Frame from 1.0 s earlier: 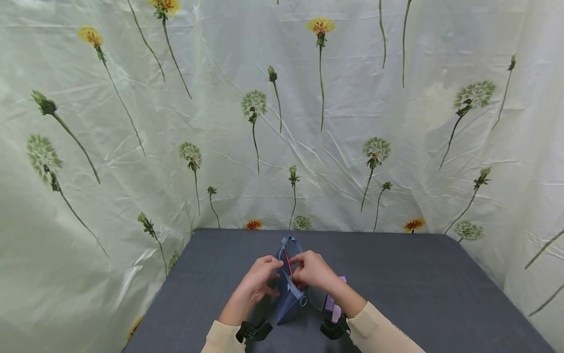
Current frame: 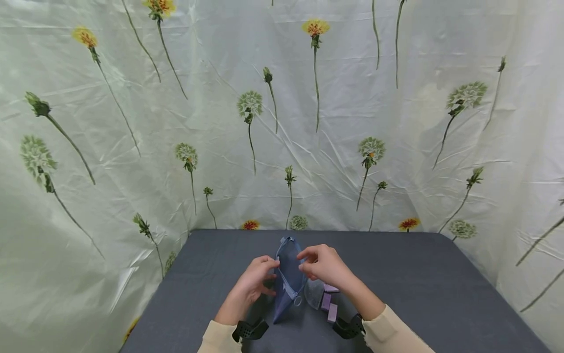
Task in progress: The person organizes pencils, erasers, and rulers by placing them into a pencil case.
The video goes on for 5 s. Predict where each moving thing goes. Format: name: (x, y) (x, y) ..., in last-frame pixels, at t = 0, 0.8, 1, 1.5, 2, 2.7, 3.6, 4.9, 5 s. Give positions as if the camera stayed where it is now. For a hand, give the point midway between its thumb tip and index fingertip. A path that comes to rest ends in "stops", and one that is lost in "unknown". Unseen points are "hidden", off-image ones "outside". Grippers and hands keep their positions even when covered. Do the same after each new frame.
right hand: (296, 265) (311, 266) (313, 269) (317, 274) (319, 276) (316, 282) (317, 281) (316, 276) (316, 276)

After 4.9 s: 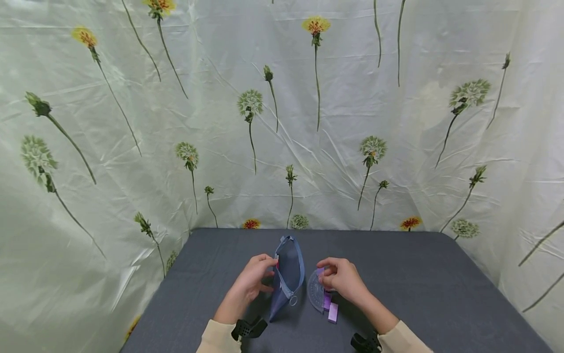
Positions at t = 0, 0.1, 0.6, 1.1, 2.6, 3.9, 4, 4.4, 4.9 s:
clear plastic protractor: (316, 290) (316, 290) (316, 290) (317, 288) (309, 259) (294, 268) (293, 268) (291, 269) (288, 270)
right hand: (317, 276) (317, 275) (319, 274) (317, 271) (309, 244) (297, 251) (297, 252) (297, 253) (304, 255)

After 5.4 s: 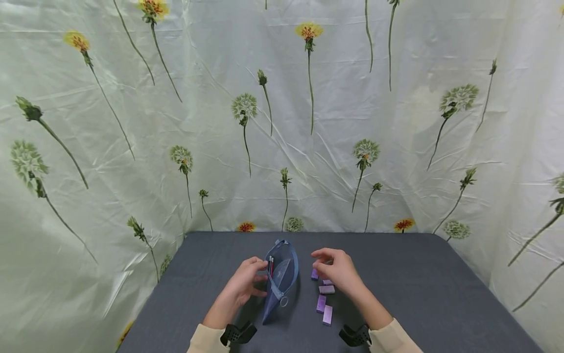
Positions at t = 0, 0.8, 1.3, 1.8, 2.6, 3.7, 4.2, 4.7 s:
right hand: (311, 262) (329, 270) (333, 274) (332, 278) (332, 282) (333, 277) stops

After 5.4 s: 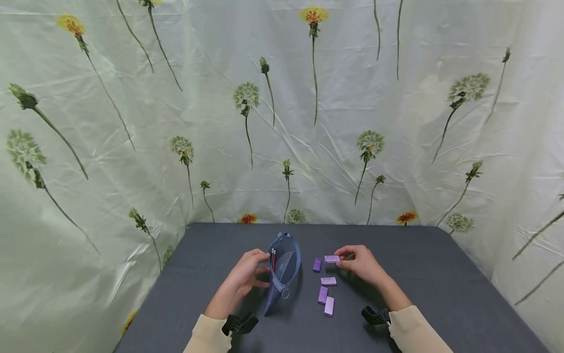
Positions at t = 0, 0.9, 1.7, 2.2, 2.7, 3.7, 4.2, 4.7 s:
light purple eraser: (332, 259) (318, 253) (304, 254) (294, 258) (283, 266) (283, 279) stops
right hand: (334, 262) (320, 257) (305, 257) (294, 259) (285, 266) (284, 262) (289, 259) (296, 256)

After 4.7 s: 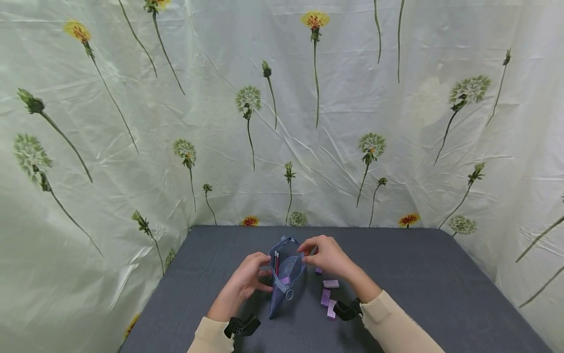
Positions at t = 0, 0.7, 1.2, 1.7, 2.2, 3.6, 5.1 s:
right hand: (299, 258) (309, 256) (313, 261) (317, 267) (315, 269) (315, 271) (314, 273)

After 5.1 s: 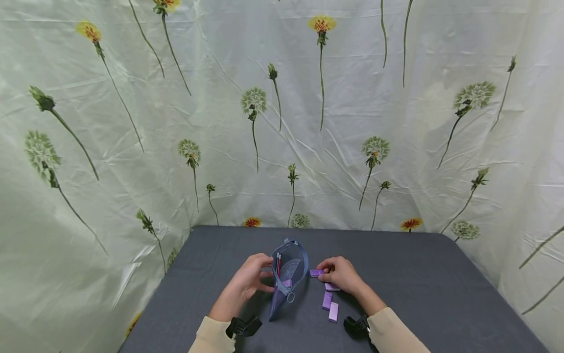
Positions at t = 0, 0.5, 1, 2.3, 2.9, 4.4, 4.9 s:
dark purple eraser: (316, 273) (317, 274) (318, 274) (322, 262) (316, 257) (303, 275) (303, 275)
right hand: (316, 275) (317, 278) (317, 276) (322, 266) (315, 261) (304, 265) (309, 263)

